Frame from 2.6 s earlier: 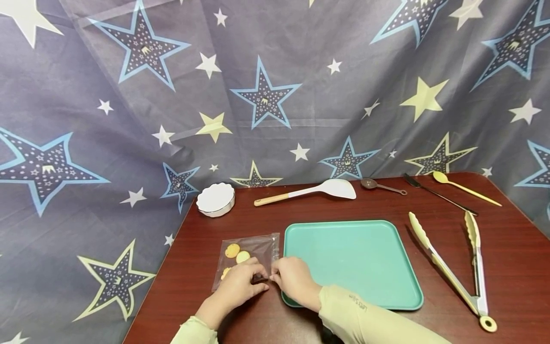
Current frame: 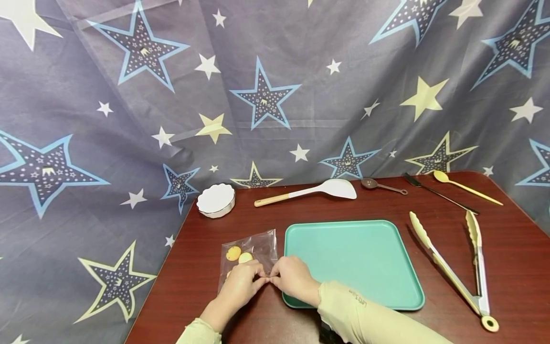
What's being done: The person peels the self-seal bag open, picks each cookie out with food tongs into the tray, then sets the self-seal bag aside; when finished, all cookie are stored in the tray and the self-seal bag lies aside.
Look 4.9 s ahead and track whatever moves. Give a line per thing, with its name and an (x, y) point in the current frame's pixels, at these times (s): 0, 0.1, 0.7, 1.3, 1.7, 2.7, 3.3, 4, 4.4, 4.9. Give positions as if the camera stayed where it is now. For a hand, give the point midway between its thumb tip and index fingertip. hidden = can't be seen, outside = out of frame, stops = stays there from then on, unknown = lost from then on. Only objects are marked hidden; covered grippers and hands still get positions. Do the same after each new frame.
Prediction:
left hand: (261, 280) (261, 280) (260, 279) (261, 280) (259, 280) (258, 282) (254, 269) stops

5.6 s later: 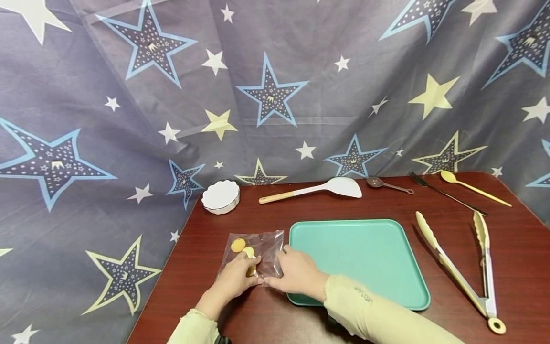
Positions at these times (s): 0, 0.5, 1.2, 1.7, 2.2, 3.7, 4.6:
right hand: (268, 273) (277, 271) (269, 264) (278, 265) (285, 262) (274, 251) (274, 248)

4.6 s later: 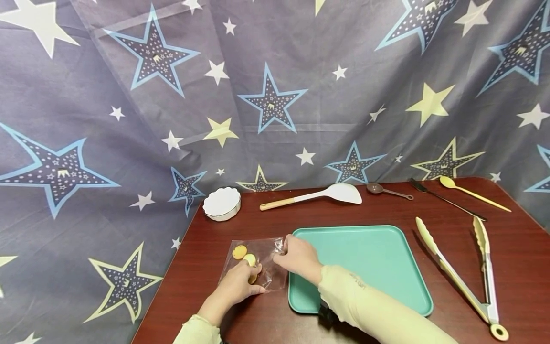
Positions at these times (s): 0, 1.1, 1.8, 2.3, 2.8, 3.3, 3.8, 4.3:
left hand: (260, 278) (260, 278) (260, 280) (259, 274) (256, 273) (253, 268) stops
right hand: (275, 253) (276, 249) (285, 245) (285, 258) (285, 255) (283, 261) stops

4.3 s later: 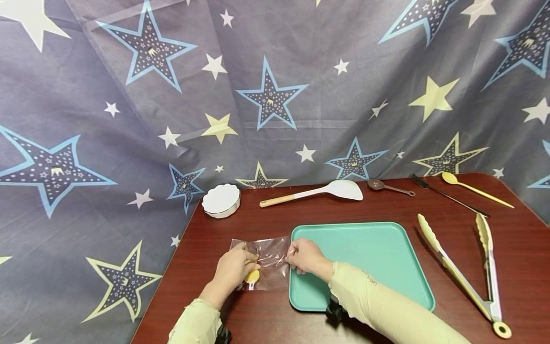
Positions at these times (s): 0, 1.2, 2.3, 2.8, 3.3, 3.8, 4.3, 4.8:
left hand: (254, 262) (247, 266) (243, 265) stops
right hand: (283, 259) (285, 259) (285, 259) (287, 260) (287, 260) (321, 251) (393, 256) (469, 272)

